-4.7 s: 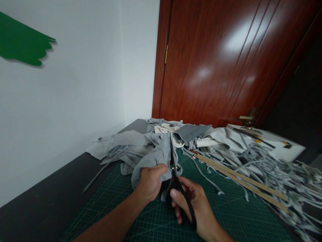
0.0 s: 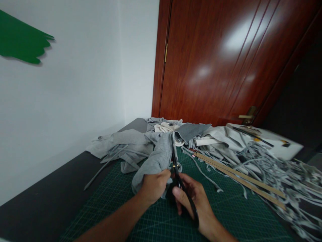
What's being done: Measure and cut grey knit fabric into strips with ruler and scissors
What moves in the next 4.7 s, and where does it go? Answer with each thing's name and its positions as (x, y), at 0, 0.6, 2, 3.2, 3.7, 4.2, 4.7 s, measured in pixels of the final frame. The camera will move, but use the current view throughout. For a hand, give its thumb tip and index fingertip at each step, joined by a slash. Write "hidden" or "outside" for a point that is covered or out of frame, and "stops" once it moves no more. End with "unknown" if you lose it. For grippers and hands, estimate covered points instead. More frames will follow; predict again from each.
black scissors: (178, 179) (179, 178) (178, 178) (177, 179) (179, 177) (183, 174) (181, 174)
wrinkled grey fabric piece: hidden (156, 159) hidden hidden (156, 164) (160, 166) (158, 165)
right hand: (170, 193)/(169, 182) (170, 191)/(170, 185) (170, 191)/(169, 184) (167, 196)/(169, 182) (170, 193)/(171, 180) (174, 185)/(174, 179) (172, 188)/(174, 179)

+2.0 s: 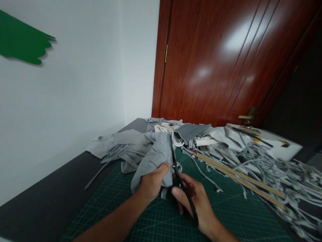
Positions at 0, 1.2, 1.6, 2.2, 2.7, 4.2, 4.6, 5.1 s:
black scissors: (178, 177) (177, 179) (179, 176) (183, 174) (181, 174) (192, 163) (205, 173) (211, 179)
wrinkled grey fabric piece: hidden hidden (156, 163) (160, 165) (158, 165) (156, 150) (159, 136) (166, 146)
right hand: (170, 191)/(170, 183) (168, 196)/(169, 182) (170, 192)/(172, 179) (174, 185)/(174, 179) (172, 187)/(174, 178) (181, 169)/(184, 163) (207, 189)/(204, 171) (225, 195)/(208, 177)

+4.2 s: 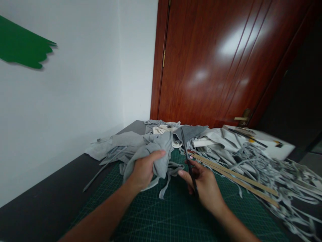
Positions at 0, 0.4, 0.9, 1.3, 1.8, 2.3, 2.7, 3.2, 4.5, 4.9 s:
black scissors: (189, 163) (202, 172) (207, 179) (211, 183) (217, 189) stops
wrinkled grey fabric piece: (153, 151) (156, 137) (163, 147) (175, 164) (192, 165) (201, 171) (195, 162) (180, 148) hidden hidden
left hand: (163, 151)/(167, 151) (158, 116)/(174, 128) (165, 124)/(181, 140) (180, 141)/(193, 152) (180, 168)/(171, 142) (182, 152)/(178, 150) (176, 154)/(172, 147) (157, 125)/(153, 131) (150, 147)/(155, 147) (161, 143)/(161, 144)
right hand: (178, 169)/(181, 164) (204, 188)/(201, 171) (222, 194)/(205, 178) (182, 174)/(176, 157) (192, 129)/(193, 137) (205, 130)/(204, 135) (219, 130)/(222, 133) (216, 132)/(220, 139) (185, 171)/(184, 174) (179, 160)/(180, 159)

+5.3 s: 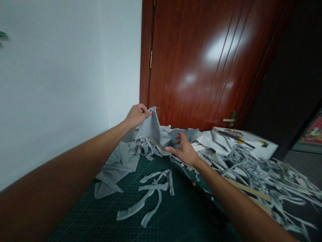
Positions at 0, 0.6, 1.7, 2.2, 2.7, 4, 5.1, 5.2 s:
hemmed grey fabric rectangle: (152, 129) (156, 135) (167, 228) outside hidden hidden hidden hidden
ribbed grey knit fabric: hidden hidden hidden hidden hidden (175, 160) (94, 101) (92, 101)
bunch of grey fabric strips: (152, 190) (152, 190) (152, 190) (152, 190) (152, 190) (152, 190) (152, 190) (125, 223)
left hand: (152, 113)/(148, 114) (142, 107)/(137, 107) outside (152, 209)/(150, 206) unknown
right hand: (167, 148)/(176, 133) (186, 118)/(190, 124) (193, 221)/(198, 222) (136, 220)/(141, 228) (145, 154)/(147, 148) (227, 112)/(226, 112) (141, 188)/(153, 172) (119, 217)/(139, 189)

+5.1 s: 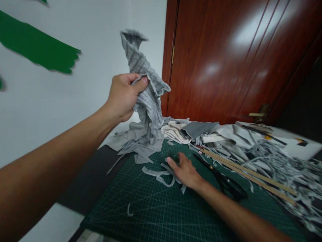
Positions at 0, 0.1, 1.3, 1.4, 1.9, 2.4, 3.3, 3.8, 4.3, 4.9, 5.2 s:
ribbed grey knit fabric: (146, 91) (145, 91) (105, 77) (109, 77) (114, 81) (130, 88) (152, 105) (162, 112) (166, 116) (164, 120) (161, 119)
bunch of grey fabric strips: (163, 175) (160, 173) (146, 153) (158, 146) (156, 153) (154, 158) hidden hidden hidden hidden hidden
left hand: (150, 84)/(151, 86) (148, 82)/(149, 85) (105, 65)/(102, 75) (107, 67)/(105, 76) (110, 69)/(111, 78) (129, 76)/(130, 81) (154, 93)/(154, 92) (164, 103)/(165, 101) (166, 107)/(167, 105) (164, 111)/(165, 110) (161, 111)/(162, 110)
right hand: (168, 156)/(176, 149) (155, 171)/(165, 160) (150, 145)/(149, 146) (158, 138)/(157, 140) (153, 153)/(154, 148) (147, 152)/(148, 147) (246, 145)/(245, 141) (240, 168)/(239, 163) (241, 164)/(240, 158) (241, 168)/(238, 163) (239, 166)/(236, 161)

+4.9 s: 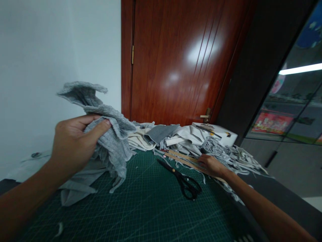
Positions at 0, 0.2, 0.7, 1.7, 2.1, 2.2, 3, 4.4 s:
black scissors: (183, 179) (183, 179) (183, 179) (183, 179) (176, 173) (180, 172) hidden (198, 179)
ribbed grey knit fabric: (111, 133) (107, 132) (99, 135) (93, 140) (95, 140) (101, 138) (133, 171) (144, 220)
left hand: (109, 122)/(112, 120) (105, 122)/(108, 121) (94, 124)/(96, 122) (86, 131)/(91, 132) (91, 129)/(94, 128) (97, 128)/(101, 128) (150, 143)/(150, 144) outside
right hand: (197, 167)/(195, 162) (196, 165)/(194, 161) (183, 153)/(183, 149) (151, 165)/(151, 160) (175, 175)/(175, 175) (180, 174)/(180, 174) (145, 149)/(144, 134) (216, 232)/(200, 208)

